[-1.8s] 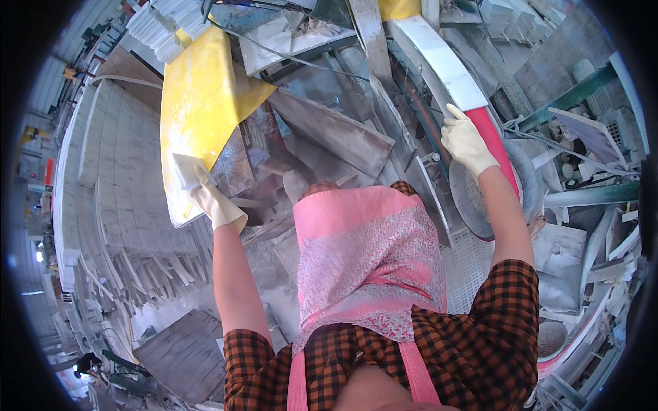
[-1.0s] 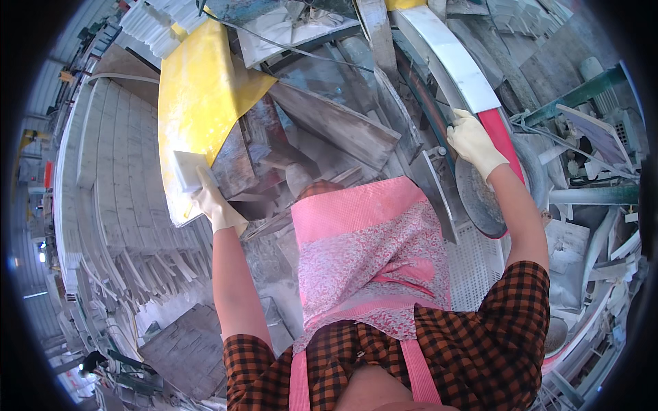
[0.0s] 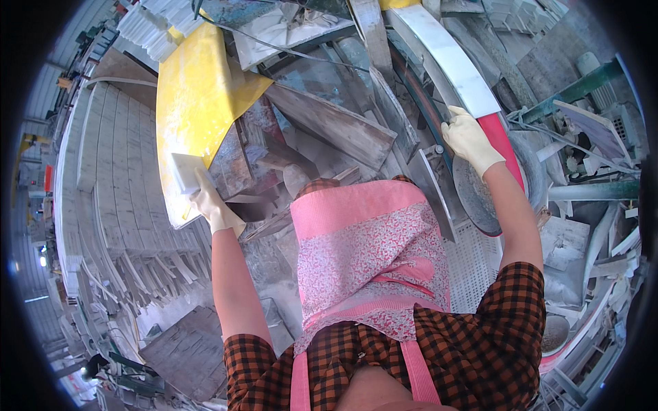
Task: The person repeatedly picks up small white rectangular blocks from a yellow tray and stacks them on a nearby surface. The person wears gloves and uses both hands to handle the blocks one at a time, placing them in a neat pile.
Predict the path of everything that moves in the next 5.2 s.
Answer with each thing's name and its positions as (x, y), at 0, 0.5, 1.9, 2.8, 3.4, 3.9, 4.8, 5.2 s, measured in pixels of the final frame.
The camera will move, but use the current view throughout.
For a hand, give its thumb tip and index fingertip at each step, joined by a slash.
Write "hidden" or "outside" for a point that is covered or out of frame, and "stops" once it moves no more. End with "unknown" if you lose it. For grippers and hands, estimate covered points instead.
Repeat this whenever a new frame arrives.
white square tile: (478, 100) (478, 100) (478, 100) (478, 100) (478, 100) (478, 100) (497, 146) (492, 138)
right hand: (450, 132)/(450, 128) (450, 131)/(450, 129) (451, 131)/(450, 128) (450, 132)/(451, 129) (449, 130)/(451, 129) (450, 131)/(452, 130) (495, 167)/(503, 131) (490, 145)/(500, 118)

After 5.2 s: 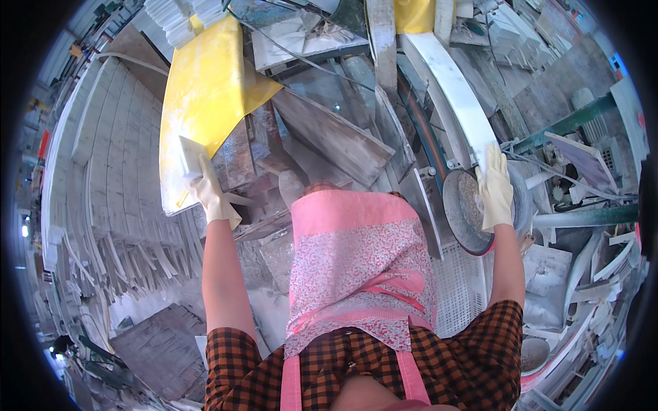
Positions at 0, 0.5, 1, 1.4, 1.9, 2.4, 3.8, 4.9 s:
white square tile: (486, 156) (472, 131) (476, 118) (232, 116) (194, 146) hidden hidden hidden
left hand: (201, 154)/(195, 162) (201, 156)/(194, 162) (203, 154)/(197, 161) (218, 159)/(204, 162) (227, 163)/(213, 150) (216, 153)/(188, 157) (203, 160)/(194, 171) (201, 157)/(195, 168)
right hand: (482, 169)/(493, 145) (478, 144)/(476, 121) (478, 124)/(488, 120) (258, 102)/(261, 102) (186, 160)/(207, 147) (281, 148)/(278, 124) (440, 148)/(443, 150) (441, 149)/(444, 151)

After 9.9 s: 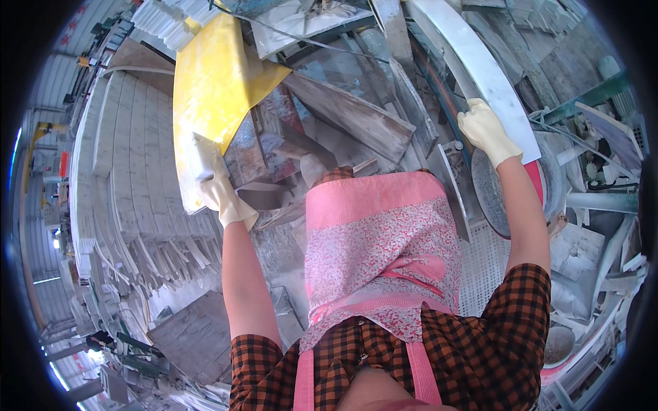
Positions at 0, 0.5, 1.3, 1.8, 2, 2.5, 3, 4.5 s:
white square tile: (525, 146) (525, 146) (525, 157) (512, 137) (509, 122) (512, 104) (220, 118) hidden
white square tile: hidden hidden (494, 85) (494, 85) (494, 85) (494, 85) (494, 85) (499, 102)
left hand: (216, 155)/(210, 167) (216, 154)/(210, 167) (219, 150)/(212, 163) (218, 151)/(212, 161) (218, 152)/(212, 163) (221, 151)/(212, 163) (230, 159)/(196, 163) (223, 152)/(204, 174)
right hand: (466, 120)/(469, 122) (467, 122)/(470, 123) (512, 175)/(522, 136) (509, 150)/(512, 119) (503, 137)/(505, 102) (506, 105)/(514, 87) (220, 119)/(222, 126) (493, 107)/(493, 78)

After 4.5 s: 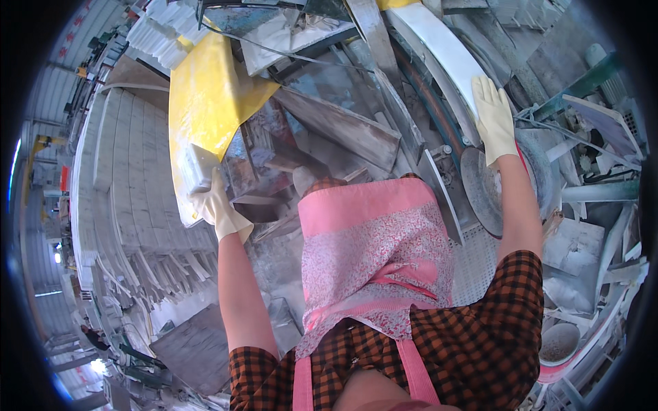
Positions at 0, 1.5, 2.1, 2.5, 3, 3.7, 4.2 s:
stack of white square tiles: (197, 170) (204, 163) (200, 157) (197, 157) (205, 174) (204, 177) (208, 169)
white square tile: (483, 103) (220, 130) hidden hidden hidden hidden hidden
white square tile: (463, 68) (463, 68) (463, 68) (463, 68) (447, 46) (460, 63) (474, 90)
left hand: (216, 167)/(199, 189) (228, 172)/(191, 182) (209, 170)/(206, 149) (212, 159)/(206, 163) (198, 172)/(192, 185) (199, 172)/(187, 183) (202, 160)/(195, 168)
right hand: (477, 108)/(475, 79) (208, 139)/(217, 134) (206, 187)/(220, 146) (351, 86)/(353, 72) (440, 47)/(443, 38) (414, 45)/(422, 28) (472, 101)/(467, 73)

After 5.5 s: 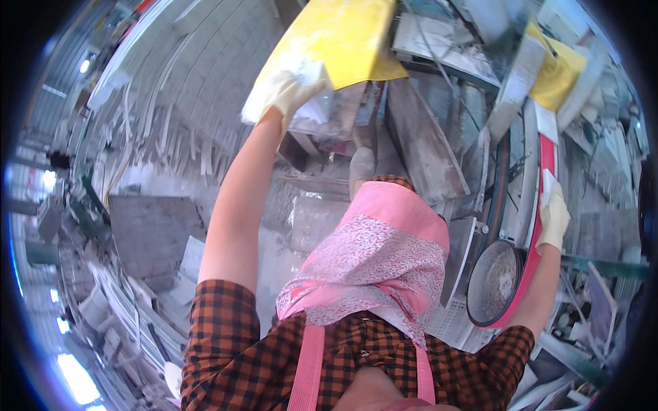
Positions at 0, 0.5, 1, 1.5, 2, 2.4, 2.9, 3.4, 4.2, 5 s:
stack of white square tiles: (311, 90) (314, 90) (318, 88) (314, 88) (315, 100) (294, 91) (281, 61) outside outside outside
white square tile: (548, 190) (377, 72) (341, 78) hidden hidden hidden hidden hidden hidden hidden
left hand: (324, 85)/(300, 82) (330, 76)/(309, 73) (330, 75)/(312, 84) (318, 69)/(299, 75) (308, 131)/(310, 104) (293, 81)/(288, 89) (267, 58)/(286, 64) outside outside (348, 73)/(354, 70)
right hand: (547, 193)/(555, 182) (387, 64)/(387, 66) (323, 80)/(332, 77) (309, 107)/(331, 76) (303, 132)/(333, 97) (301, 121)/(317, 87) (343, 77)/(347, 58) (336, 81)/(344, 62) (336, 80)/(343, 59) (349, 83)/(354, 62)

